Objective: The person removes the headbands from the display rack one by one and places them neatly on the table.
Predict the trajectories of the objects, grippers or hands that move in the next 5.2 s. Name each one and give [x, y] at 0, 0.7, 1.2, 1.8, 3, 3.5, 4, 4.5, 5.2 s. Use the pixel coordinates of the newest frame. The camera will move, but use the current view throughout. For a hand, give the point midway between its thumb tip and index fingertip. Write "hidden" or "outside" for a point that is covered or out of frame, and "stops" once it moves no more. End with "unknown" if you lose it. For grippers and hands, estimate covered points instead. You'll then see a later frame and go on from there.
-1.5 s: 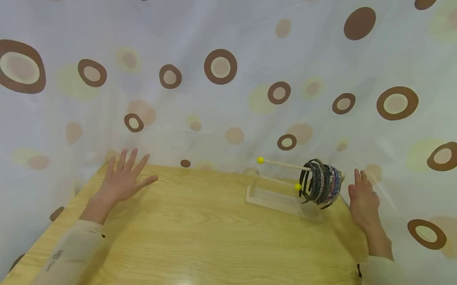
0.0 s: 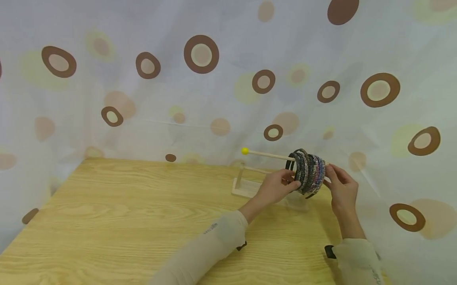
thin black toothed headband: hidden hidden [295, 167] [286, 163] [255, 139] [206, 132] [161, 151] [133, 168] [110, 171]
left hand: [301, 177] [302, 177] [302, 170] [291, 160] [248, 137] [203, 130] [158, 146] [130, 157] [108, 164]

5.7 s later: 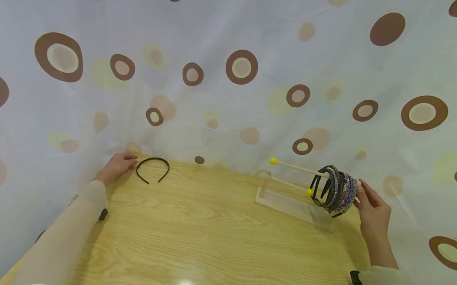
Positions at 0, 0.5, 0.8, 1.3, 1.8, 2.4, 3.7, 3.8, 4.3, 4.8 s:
left hand: [146, 158] [167, 150] [197, 151] [257, 168] [308, 184] [331, 195] [332, 199] [331, 198] [328, 194] [321, 186]

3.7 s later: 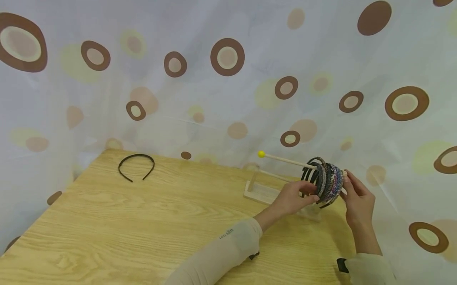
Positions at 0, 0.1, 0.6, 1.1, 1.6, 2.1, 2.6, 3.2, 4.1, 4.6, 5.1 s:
thin black toothed headband: hidden hidden [309, 179] [304, 181] [301, 176] [294, 162] [271, 157] [254, 147] [199, 155] [177, 165] [169, 167]
left hand: [320, 192] [319, 191] [315, 187] [309, 179] [305, 174] [296, 166] [274, 157] [248, 143] [191, 147] [171, 156] [163, 159]

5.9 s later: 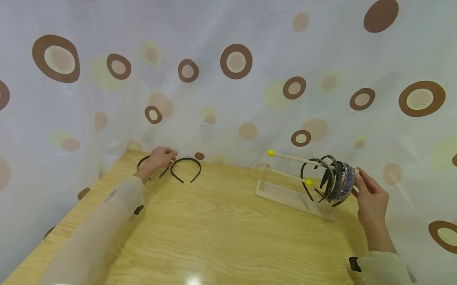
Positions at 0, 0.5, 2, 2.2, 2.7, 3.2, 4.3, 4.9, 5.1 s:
toothed headband with pale rhinestones: [316, 178] [316, 178] [317, 174] [320, 175] [324, 178] [321, 174] [298, 144] [284, 133] [281, 129]
left hand: [185, 154] [224, 157] [333, 180] [334, 181] [330, 183] [322, 179] [292, 150] [282, 140] [278, 137]

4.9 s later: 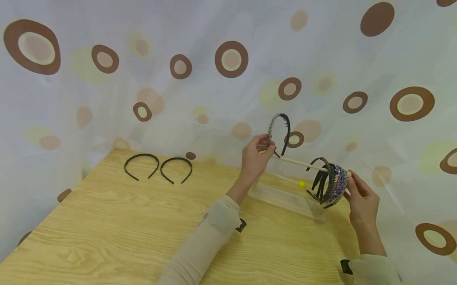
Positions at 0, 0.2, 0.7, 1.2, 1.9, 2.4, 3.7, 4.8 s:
toothed headband with pale rhinestones: [278, 134] [275, 130] [255, 131] [219, 133] [166, 170] [134, 188] [129, 190] [130, 191]
left hand: [276, 142] [273, 139] [250, 139] [212, 140] [157, 168] [125, 180] [132, 174] [257, 175]

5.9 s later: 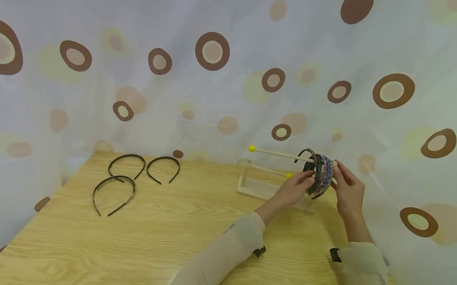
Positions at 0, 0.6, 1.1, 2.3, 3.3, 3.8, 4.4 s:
toothed headband with bronze rhinestones: [308, 166] [303, 167] [292, 166] [278, 163] [259, 157] [246, 140] [217, 138]
left hand: [316, 173] [310, 175] [301, 169] [273, 175] [254, 150] [236, 137] [203, 133]

